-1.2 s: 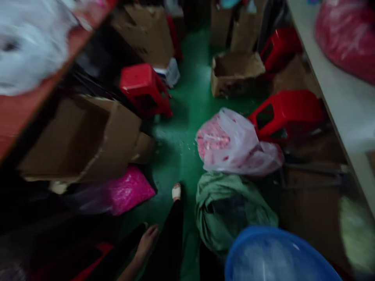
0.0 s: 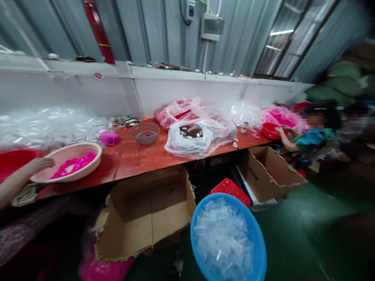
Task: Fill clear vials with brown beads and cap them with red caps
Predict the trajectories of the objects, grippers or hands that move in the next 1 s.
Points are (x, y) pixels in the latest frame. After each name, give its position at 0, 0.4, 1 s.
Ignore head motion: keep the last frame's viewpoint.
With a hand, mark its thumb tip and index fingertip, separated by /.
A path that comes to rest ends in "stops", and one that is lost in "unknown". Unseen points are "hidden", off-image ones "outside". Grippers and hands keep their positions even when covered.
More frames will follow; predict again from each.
blue plastic basin: hidden (210, 143) (190, 120)
heap of clear vials: hidden (208, 144) (188, 123)

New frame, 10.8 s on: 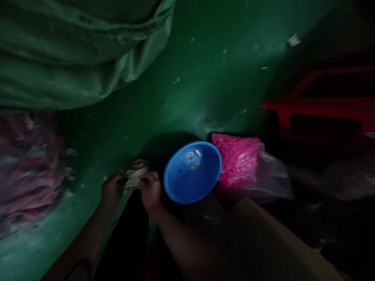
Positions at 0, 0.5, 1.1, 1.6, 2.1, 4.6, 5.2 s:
handful of brown beads: hidden (221, 181) (251, 140) (269, 116) hidden (178, 233) (179, 221)
left hand: (120, 169)/(124, 170) (219, 167)/(220, 174) (281, 136)/(269, 146) (266, 109)/(269, 109) (272, 140)/(267, 143) (178, 228)/(177, 230) (181, 218)/(179, 217)
right hand: (144, 180)/(140, 178) (263, 224)/(260, 213) (253, 118)/(253, 114) (276, 109)/(270, 106) (290, 166)/(284, 160) (164, 189)/(166, 185) (163, 183)/(168, 181)

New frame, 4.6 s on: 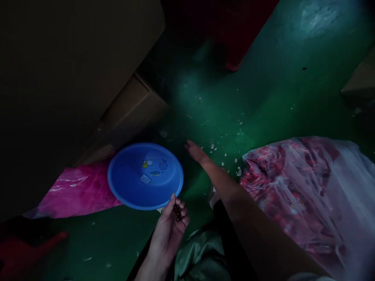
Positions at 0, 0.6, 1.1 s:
handful of brown beads: (178, 212) (175, 213) (168, 214)
left hand: (176, 196)/(177, 202) (171, 198)/(174, 203) (164, 200)/(168, 204)
right hand: (185, 147)/(183, 149) (186, 155)/(181, 152) (184, 137)/(182, 136)

